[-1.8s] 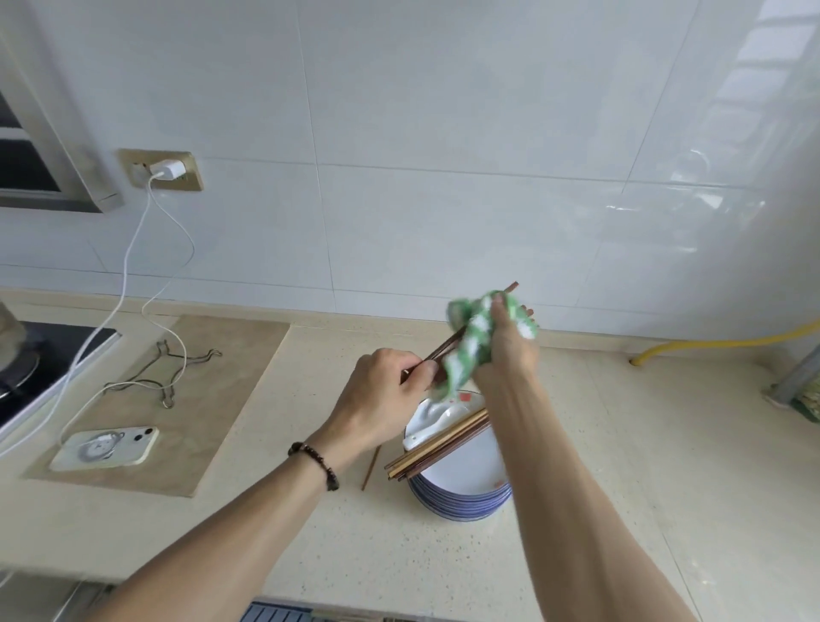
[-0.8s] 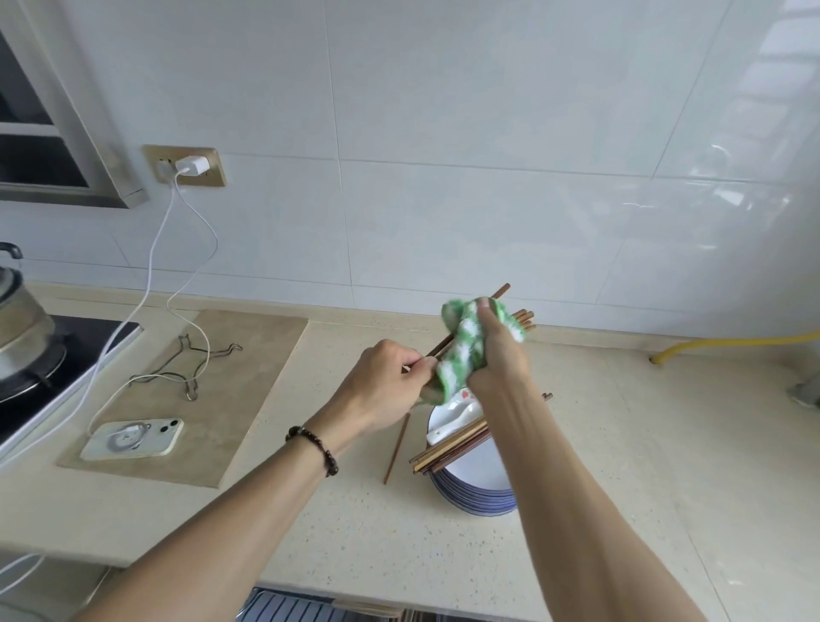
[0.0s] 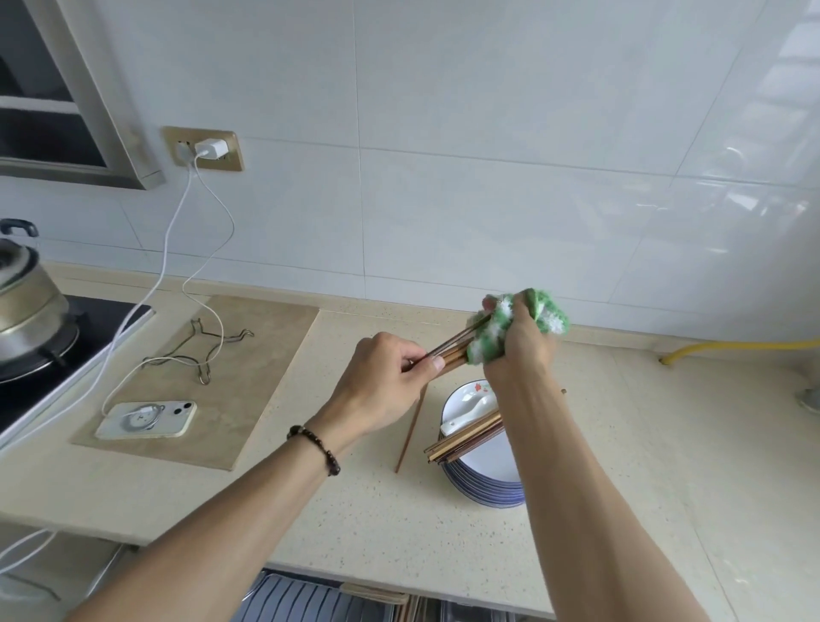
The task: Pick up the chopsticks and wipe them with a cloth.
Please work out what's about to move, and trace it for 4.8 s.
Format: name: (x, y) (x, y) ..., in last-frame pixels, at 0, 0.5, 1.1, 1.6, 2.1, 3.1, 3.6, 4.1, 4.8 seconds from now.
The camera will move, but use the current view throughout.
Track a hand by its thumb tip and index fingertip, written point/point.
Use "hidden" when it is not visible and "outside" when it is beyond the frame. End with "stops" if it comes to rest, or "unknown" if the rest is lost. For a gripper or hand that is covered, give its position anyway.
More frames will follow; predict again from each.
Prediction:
green and white striped cloth: (510, 323) (446, 352) (485, 354) (509, 421) (671, 594) outside outside outside (579, 504)
bundle of brown wooden chopsticks: (456, 349) (459, 328) (439, 381) (523, 414) outside (469, 613) hidden hidden hidden
bundle of dark and light wooden chopsticks: (471, 435) (471, 435) (471, 435) (471, 435) (471, 435) (471, 435) (471, 435) (471, 435) (513, 409)
left hand: (439, 355)/(422, 384) (425, 357)/(419, 388) (412, 391)/(415, 404) (482, 437)/(470, 481) outside outside outside (555, 601)/(557, 608) (493, 426)/(487, 418)
right hand: (501, 296)/(498, 306) (448, 319)/(432, 327) (486, 319)/(477, 322) (509, 385)/(507, 396) (683, 556)/(677, 559) outside outside (592, 619)/outside (608, 458)/(607, 486)

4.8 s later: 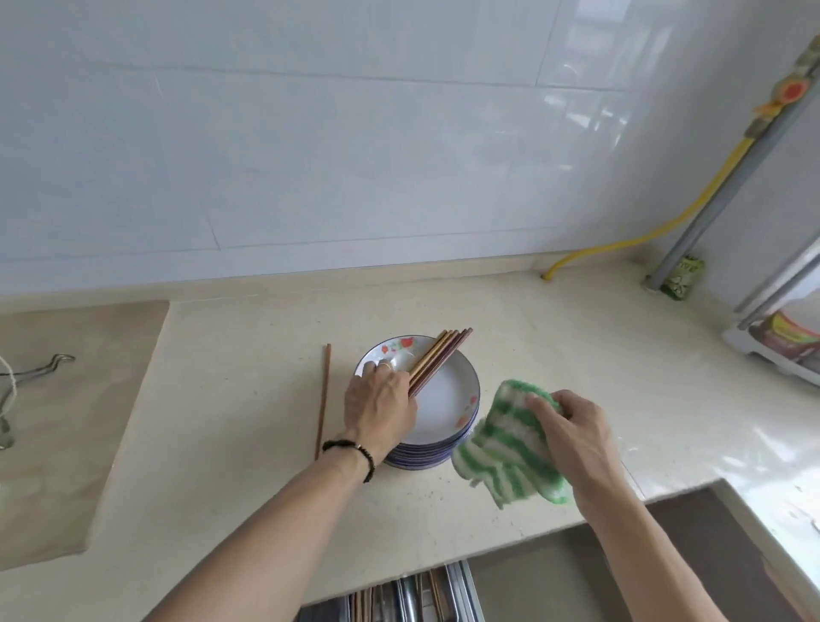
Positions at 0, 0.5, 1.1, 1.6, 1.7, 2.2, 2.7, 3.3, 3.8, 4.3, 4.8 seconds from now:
green and white striped cloth: (510, 445) (517, 428) (535, 420) (515, 377) (498, 361) (494, 352) (520, 321) (478, 294) (446, 260) (463, 263) (404, 271)
bundle of dark and light wooden chopsticks: (427, 364) (441, 374) (431, 383) (439, 366) (460, 366) (470, 386) (464, 357) (439, 335) (447, 274) (411, 309) (418, 279)
left hand: (410, 390)/(402, 382) (417, 403)/(417, 388) (427, 380)/(433, 393) (440, 358)/(451, 366) (467, 365)/(475, 380) (483, 393)/(486, 409) (440, 348)/(405, 387) (417, 323)/(390, 366) (399, 277)/(375, 322) (371, 303)/(335, 350) (366, 293)/(342, 340)
right hand: (528, 392)/(531, 419) (528, 385)/(528, 407) (547, 376)/(545, 393) (526, 339)/(520, 344) (509, 329)/(491, 341) (495, 324)/(487, 340) (533, 290)/(514, 307) (511, 267)/(487, 283) (490, 228)/(462, 246) (497, 232)/(474, 247) (442, 236)/(423, 253)

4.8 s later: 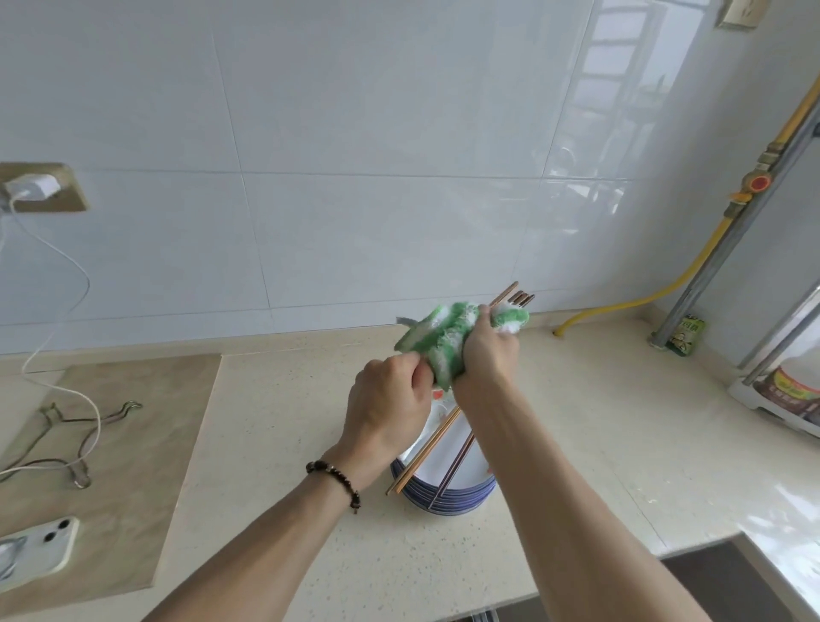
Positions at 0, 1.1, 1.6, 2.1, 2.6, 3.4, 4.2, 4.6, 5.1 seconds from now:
green and white striped cloth: (448, 336) (439, 356) (480, 434) (498, 434) (410, 390) (468, 342) (463, 370) (492, 391) (614, 417)
bundle of dark and light wooden chopsticks: (461, 344) (452, 343) (420, 402) (411, 403) (430, 374) (436, 387) (466, 376) (484, 403) (553, 459)
left hand: (424, 356)/(411, 393) (413, 375)/(403, 410) (419, 372)/(369, 393) (377, 365)/(330, 395) (397, 411)/(394, 427) (407, 396)/(394, 434) (436, 392)/(428, 436) (462, 420)/(444, 464) (557, 492)/(550, 554)
right hand: (479, 309)/(464, 323) (437, 320)/(427, 339) (430, 415)/(452, 432) (447, 416)/(472, 430) (411, 361)/(398, 378) (498, 316)/(489, 330) (494, 336)/(483, 354) (523, 364)/(512, 382) (644, 402)/(628, 406)

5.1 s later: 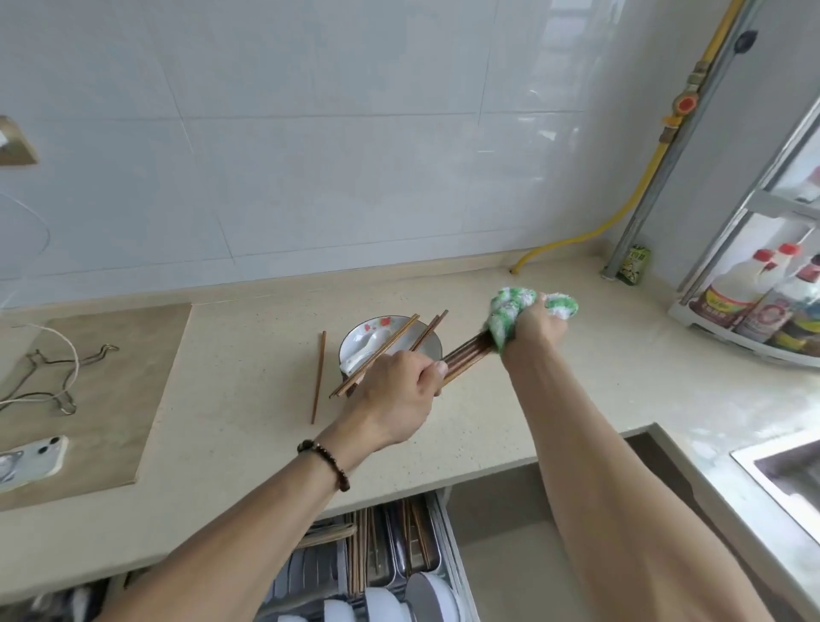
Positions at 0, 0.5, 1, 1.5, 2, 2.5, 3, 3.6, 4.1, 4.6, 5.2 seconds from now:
green and white striped cloth: (515, 313) (546, 432) (516, 547) (489, 552) (480, 552) (440, 486) (411, 413) (417, 392) (448, 377) (445, 373) (427, 339)
bundle of dark and light wooden chopsticks: (466, 355) (498, 467) (431, 560) (409, 525) (409, 520) (400, 550) stops
small bunch of mixed wooden chopsticks: (389, 349) (389, 349) (389, 349) (389, 349) (389, 349) (389, 349) (389, 349) (389, 349) (402, 349) (405, 352) (405, 329)
single brown wooden chopstick: (318, 377) (318, 377) (318, 377) (318, 377) (318, 377) (318, 377) (318, 377) (308, 353) (397, 352) (400, 355) (402, 334)
left hand: (438, 358)/(423, 399) (503, 493)/(498, 541) (419, 584)/outside (417, 544)/(420, 555) (424, 541)/(401, 524) (374, 503)/(352, 476) (315, 413)/(312, 413) (298, 391)/(305, 390) (353, 387)/(361, 396) (396, 372)/(379, 356) (407, 342)/(402, 355)
right hand: (536, 296)/(528, 304) (562, 415)/(553, 421) (519, 520)/(516, 526) (492, 519)/(487, 527) (482, 519)/(477, 528) (445, 453)/(440, 462) (417, 376)/(412, 390) (425, 355)/(418, 369) (453, 343)/(446, 360) (449, 343)/(442, 357) (444, 306)/(410, 324)

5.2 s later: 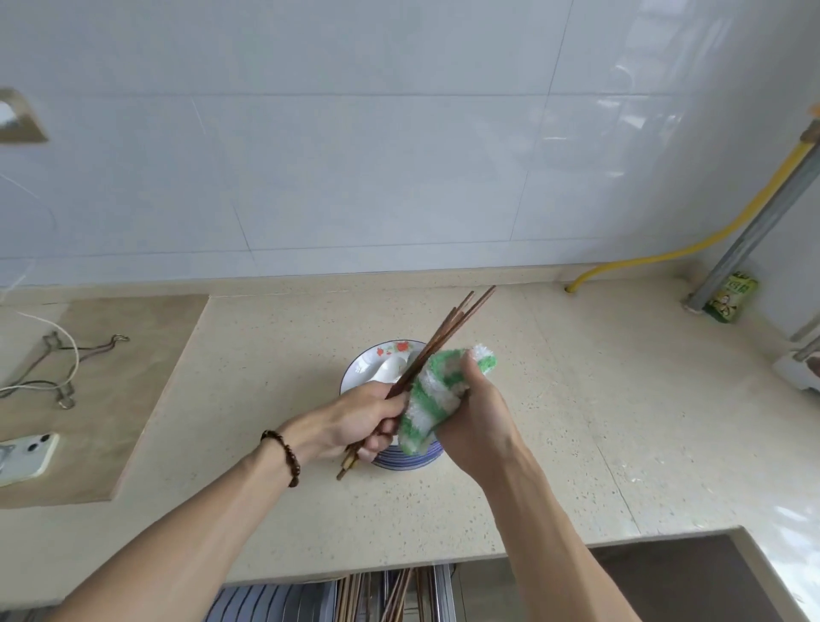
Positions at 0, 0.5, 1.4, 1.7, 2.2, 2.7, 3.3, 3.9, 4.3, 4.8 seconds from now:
green and white striped cloth: (438, 392) (394, 350) (398, 327) (431, 291) (395, 294) (430, 279) (403, 299) (387, 300) (391, 296) (420, 286)
small bunch of mixed wooden chopsticks: (414, 372) (403, 330) (382, 327) (387, 311) (403, 281) (383, 313) (405, 306) (398, 299) (392, 309) (388, 322)
left hand: (412, 395)/(402, 413) (364, 360)/(367, 380) (344, 341)/(343, 365) (339, 320)/(324, 356) (342, 304)/(338, 344) (341, 311)/(339, 352) (353, 327)/(350, 375) (351, 326)/(340, 367) (345, 320)/(329, 357) (346, 326)/(308, 373)
right hand: (464, 353)/(420, 368) (404, 309)/(392, 324) (399, 302)/(387, 305) (444, 256)/(439, 261) (405, 247)/(395, 256) (458, 210)/(423, 235) (410, 265)/(414, 274) (410, 277)/(400, 284) (420, 272)/(413, 279) (437, 259)/(431, 280)

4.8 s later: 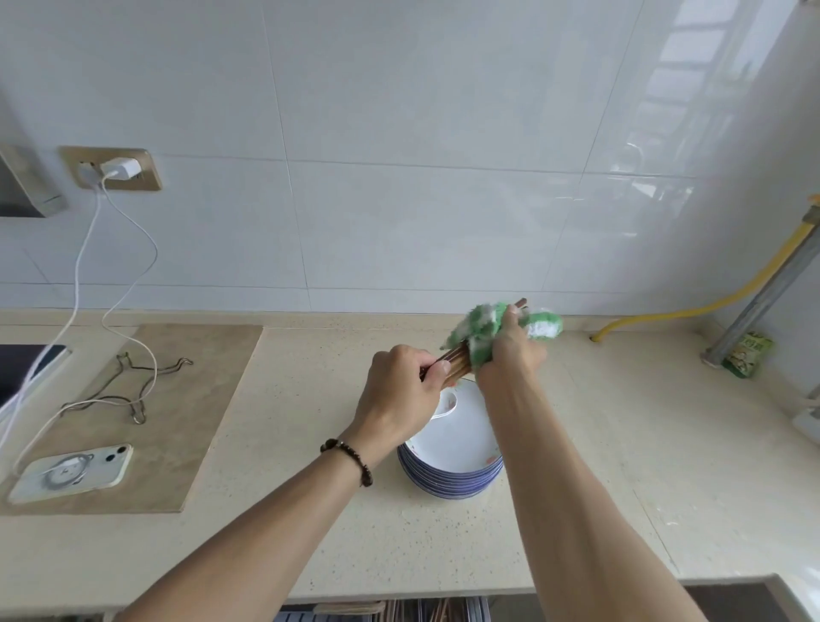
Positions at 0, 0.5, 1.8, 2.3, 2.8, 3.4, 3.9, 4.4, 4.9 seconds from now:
green and white striped cloth: (491, 330) (497, 313) (484, 314) (431, 330) (440, 381) (466, 450) (432, 445) (449, 447) (471, 453)
small bunch of mixed wooden chopsticks: (456, 359) (455, 351) (443, 351) (436, 328) (444, 383) (403, 403) (422, 423) (405, 413) (389, 424)
left hand: (439, 360)/(416, 396) (428, 352)/(400, 383) (418, 352)/(387, 386) (406, 348)/(391, 381) (377, 338)/(357, 372) (386, 337)/(345, 372) (376, 345)/(345, 388) (371, 342)/(343, 389) (374, 396)/(324, 420)
right hand: (505, 308)/(501, 325) (512, 291)/(506, 309) (505, 291)/(501, 310) (449, 308)/(442, 318) (422, 358)/(417, 369) (423, 439)/(432, 445) (397, 420)/(408, 432) (407, 428)/(415, 437) (427, 442)/(439, 443)

